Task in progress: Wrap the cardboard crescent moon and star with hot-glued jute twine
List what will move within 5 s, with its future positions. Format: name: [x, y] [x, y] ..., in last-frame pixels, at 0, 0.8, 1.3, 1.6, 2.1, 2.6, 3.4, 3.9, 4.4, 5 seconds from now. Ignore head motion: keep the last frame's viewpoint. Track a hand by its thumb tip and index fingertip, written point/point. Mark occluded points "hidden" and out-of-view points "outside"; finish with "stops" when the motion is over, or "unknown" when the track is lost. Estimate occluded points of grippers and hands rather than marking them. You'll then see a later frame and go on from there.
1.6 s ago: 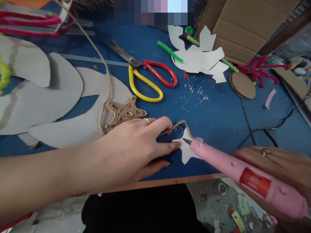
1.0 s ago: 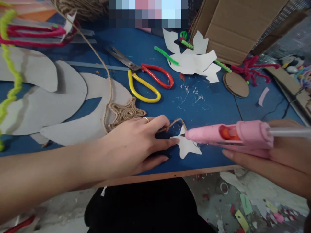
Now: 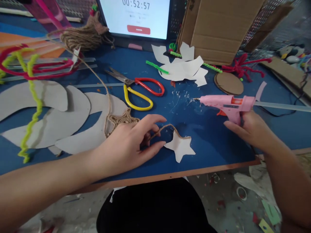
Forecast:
pink hot glue gun: [242, 109] [231, 106] stops
white cardboard star: [180, 146] [181, 145] [181, 143] [181, 141] [182, 141] [181, 139] [184, 139] stops
jute twine strand: [163, 128] [171, 128] [178, 129] [177, 131] [177, 131] [173, 125] [180, 128] stops
left hand: [162, 140]/[165, 122] [170, 131]/[174, 129] [172, 140]/[175, 134] [169, 142]/[171, 138] [169, 140]/[173, 137] [175, 132]/[175, 126] [177, 132]/[174, 132] [177, 131]/[175, 131] [177, 132]/[174, 132] [176, 137]/[173, 139]

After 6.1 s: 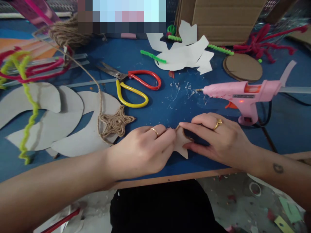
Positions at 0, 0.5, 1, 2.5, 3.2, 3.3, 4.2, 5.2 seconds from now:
jute twine strand: [177, 128] [177, 129] [177, 129] [177, 130] [174, 132] [174, 132] [165, 140] [169, 136]
left hand: [170, 140]/[165, 143] [170, 140]/[168, 142] [171, 142]/[169, 141] [172, 144]/[167, 144] [170, 142]/[169, 139] [170, 141]/[169, 139] [179, 147]/[171, 129] [177, 155]/[168, 131]
right hand: [186, 142]/[182, 124] [186, 143]/[182, 124] [186, 142]/[178, 126] [186, 140]/[181, 124] [188, 140]/[177, 127] [187, 140]/[176, 129] [189, 134]/[187, 123] [185, 138]/[193, 141]

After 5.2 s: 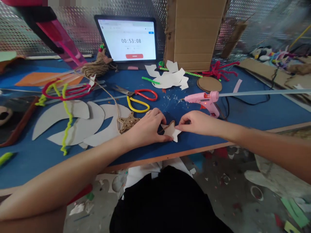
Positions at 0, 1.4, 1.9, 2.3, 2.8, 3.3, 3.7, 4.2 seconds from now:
pink hot glue gun: [205, 100] [205, 100] [205, 100] [205, 100] [205, 100] [206, 99] [212, 105] [202, 120]
white cardboard star: [172, 131] [178, 142] [176, 140] [176, 141] [176, 137] stops
jute twine strand: [165, 128] [171, 134] [171, 132] [175, 134] [173, 133] stops
left hand: [171, 140]/[164, 125] [171, 138]/[170, 129] [169, 138]/[169, 135] [170, 139]/[171, 140] [169, 142]/[174, 140] [172, 142]/[174, 143] [171, 149]/[173, 147] [170, 147]/[174, 144]
right hand: [176, 128]/[181, 131] [177, 130]/[180, 135] [179, 130]/[180, 126] [183, 134]/[185, 132] [214, 117]/[225, 118] [200, 108]/[201, 107] [205, 117]/[205, 117] [200, 131]/[209, 130]

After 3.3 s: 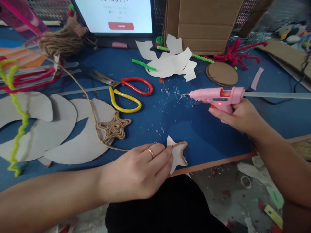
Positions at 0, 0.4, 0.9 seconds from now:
pink hot glue gun: [222, 98] [241, 116] [218, 136]
right hand: [210, 110]/[210, 108] [219, 128]/[219, 128] [210, 147]/[225, 148]

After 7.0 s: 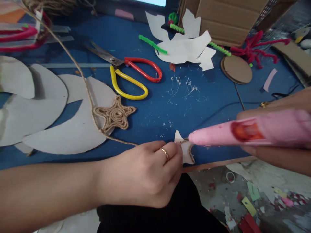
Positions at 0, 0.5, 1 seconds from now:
pink hot glue gun: hidden [238, 127] [233, 104]
left hand: [178, 170]/[177, 164] [177, 170]/[176, 164] [177, 164]/[181, 157]

